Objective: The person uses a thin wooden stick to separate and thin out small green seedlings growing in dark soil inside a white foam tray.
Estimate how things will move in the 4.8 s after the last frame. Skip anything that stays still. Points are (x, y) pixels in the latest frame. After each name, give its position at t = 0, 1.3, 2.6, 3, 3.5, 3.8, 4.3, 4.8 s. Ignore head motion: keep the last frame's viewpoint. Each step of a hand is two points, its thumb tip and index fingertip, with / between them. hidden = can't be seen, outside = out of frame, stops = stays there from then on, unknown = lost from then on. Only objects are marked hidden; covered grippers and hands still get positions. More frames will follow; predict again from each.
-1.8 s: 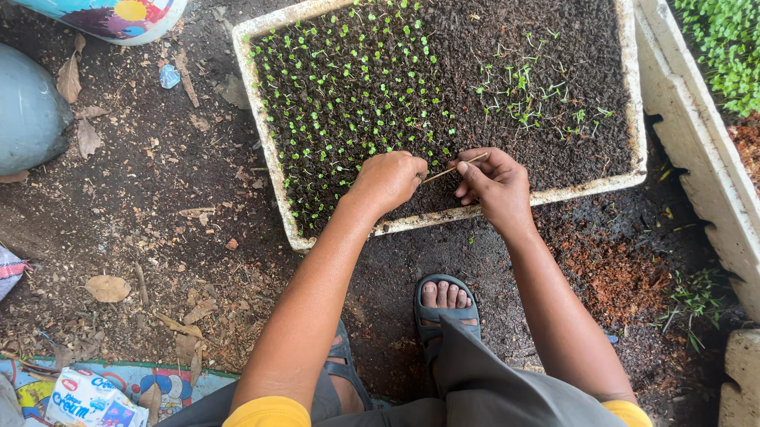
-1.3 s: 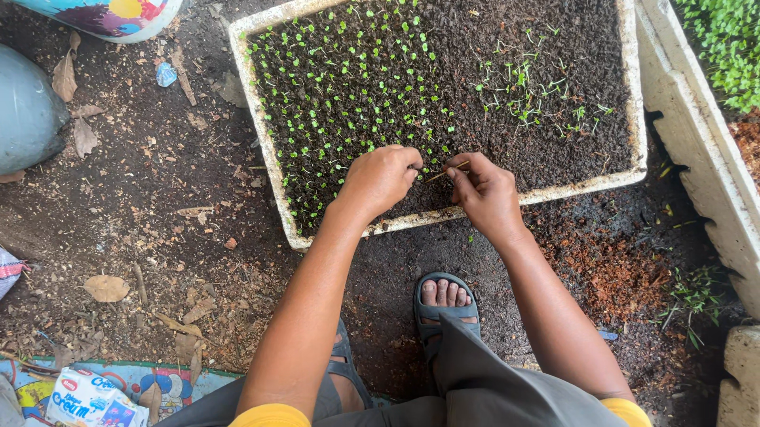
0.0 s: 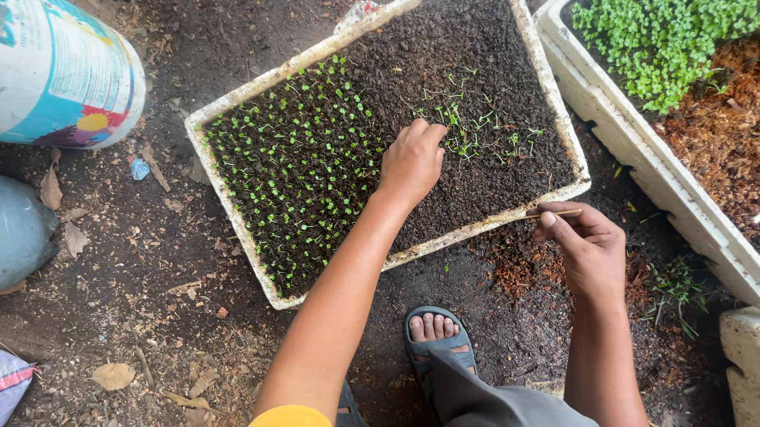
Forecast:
thin wooden stick: (551, 215) (498, 205) hidden (476, 226) (423, 208) (422, 203) (419, 204) (415, 208)
small green seedling: hidden (458, 199) (367, 239) (372, 226) hidden hidden hidden hidden
left hand: (439, 151)/(443, 130) (450, 192)/(451, 184) (363, 240)/(366, 243) (368, 227)/(372, 226) (383, 219)/(387, 223) (384, 218)/(387, 222) (383, 216)/(385, 222) (379, 214)/(384, 217)
right hand: (544, 217)/(543, 207) (464, 207)/(469, 194) (482, 268)/(488, 242) (484, 217)/(469, 206) (433, 200)/(431, 194) (428, 196)/(425, 191) (426, 196)/(423, 191) (420, 203)/(414, 199)

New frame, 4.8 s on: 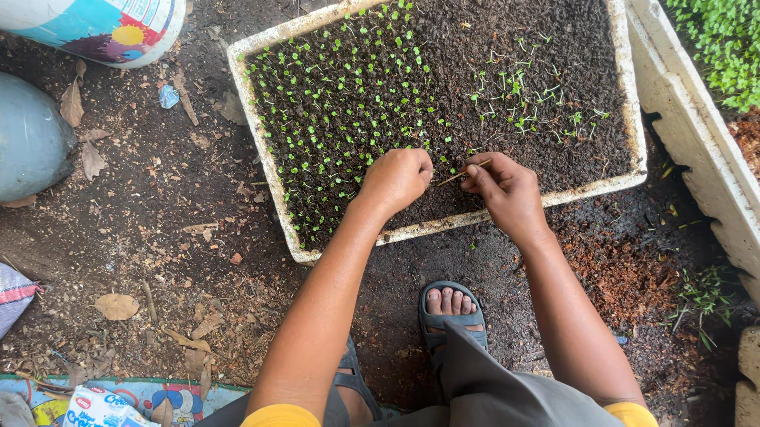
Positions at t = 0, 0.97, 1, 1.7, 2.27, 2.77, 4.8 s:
thin wooden stick: (464, 173) (572, 189) (572, 187) (568, 186) (515, 211) (503, 219) hidden
small green seedling: hidden hidden hidden hidden (475, 221) (453, 221) hidden
left hand: (425, 175)/(429, 179) (456, 165)/(457, 155) (462, 164)/(461, 151) (464, 154)/(464, 155) (475, 223)/(468, 220) (451, 242)/(452, 215) (160, 185)/(169, 191)
right hand: (471, 169)/(466, 163) (591, 190)/(590, 180) (589, 189)/(589, 178) (589, 185)/(586, 175) (485, 220)/(478, 191) (469, 224)/(465, 214) unknown

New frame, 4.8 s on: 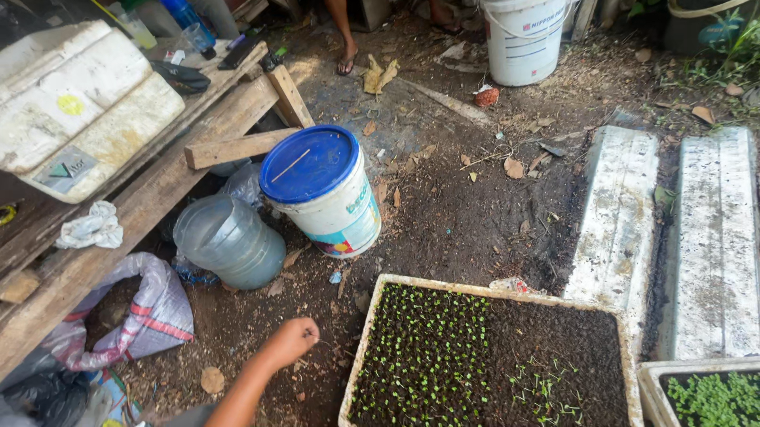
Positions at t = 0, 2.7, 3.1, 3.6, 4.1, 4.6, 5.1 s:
left hand: (317, 338)/(318, 343) (269, 424)/outside (372, 368)/(369, 371) (459, 413)/(459, 418) outside (476, 421)/outside (476, 422)/outside

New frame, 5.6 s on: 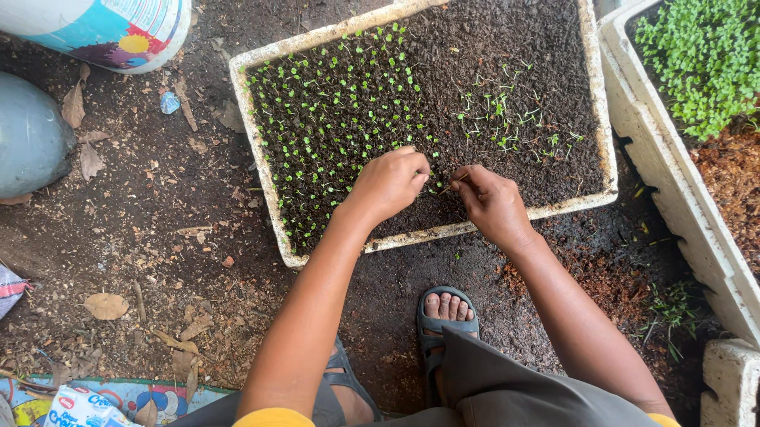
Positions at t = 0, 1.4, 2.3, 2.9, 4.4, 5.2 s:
thin wooden stick: hidden (533, 146) (485, 172) (484, 172) (578, 200) (551, 158)
left hand: (421, 174)/(421, 182) (472, 131)/(473, 131) (435, 186)/(439, 192) (442, 177)/(443, 184) unknown
right hand: (455, 185)/(454, 178) (553, 148)/(555, 142) (495, 168)/(492, 160) (491, 166)/(488, 159) (565, 212)/(557, 201) (538, 172)/(551, 164)

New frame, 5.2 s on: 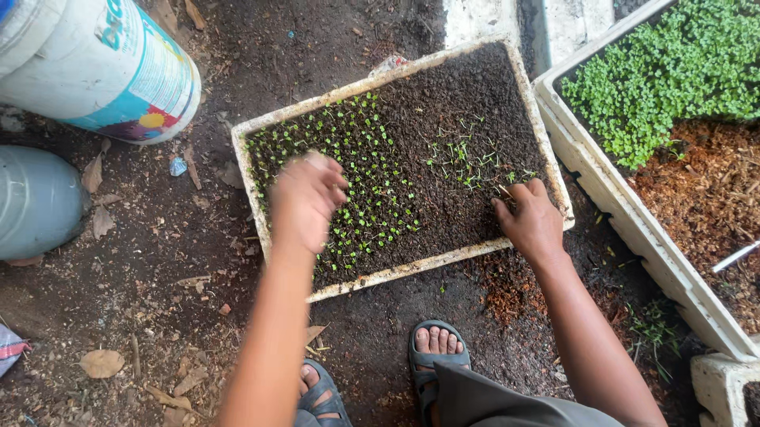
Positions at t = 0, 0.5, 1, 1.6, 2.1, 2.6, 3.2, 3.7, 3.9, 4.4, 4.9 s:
thin wooden stick: (505, 191) (507, 215) (483, 266) (481, 255) (472, 259) (464, 231) (432, 232) (457, 219) (455, 221) (489, 207) (495, 213)
small green seedling: hidden hidden (449, 256) (442, 261) (441, 269) (286, 225) (283, 246) (336, 245) (331, 244) (306, 233) hidden
left hand: (325, 159)/(333, 164) (462, 249)/(464, 243) (444, 260)/(447, 254) (437, 264)/(441, 256) (434, 269)/(441, 265) (281, 226)/(285, 223) (278, 248)/(281, 246) (330, 241)/(336, 245) (327, 240)/(332, 244) (301, 229)/(305, 232) (281, 261)/(288, 265)
right hand: (496, 203)/(506, 196) (497, 221)/(499, 223) (461, 271)/(463, 255) (453, 259)/(454, 252) (444, 269)/(445, 259) (460, 240)/(453, 240) (431, 226)/(424, 226) (466, 214)/(465, 207) (467, 213)/(465, 210) (480, 218)/(472, 212) (481, 218)/(469, 219)

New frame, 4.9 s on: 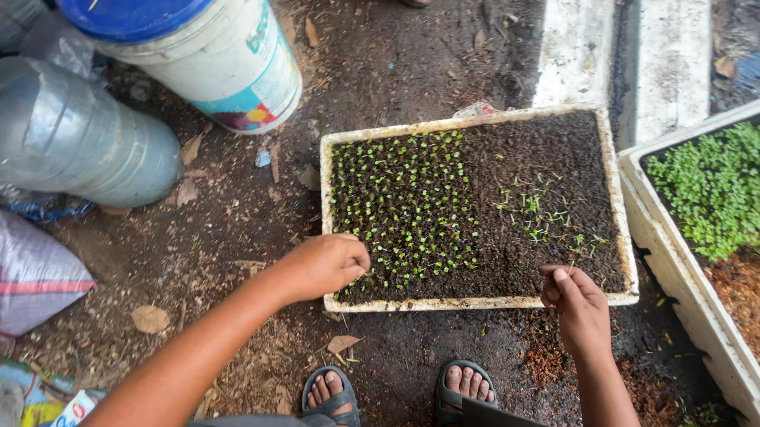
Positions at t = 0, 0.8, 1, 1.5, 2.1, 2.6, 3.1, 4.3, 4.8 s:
thin wooden stick: (570, 269) (586, 253) (580, 258) (582, 266) (588, 273) (585, 284) (571, 291) (580, 281) (559, 296)
left hand: (363, 266)/(366, 271) (475, 284)/(479, 284) (482, 286)/(485, 287) (487, 276)/(489, 279) (490, 282)/(492, 285) (488, 288)/(492, 290) (487, 289)/(492, 292) (484, 289)/(488, 291) (476, 271)/(483, 271)
right hand: (555, 271)/(541, 269) (560, 257)/(556, 254) (559, 260)/(562, 277) (557, 267)/(557, 273) (563, 274)/(562, 276) (564, 291)/(557, 279) (549, 295)/(545, 286) (573, 291)/(560, 280) (570, 295)/(565, 281)

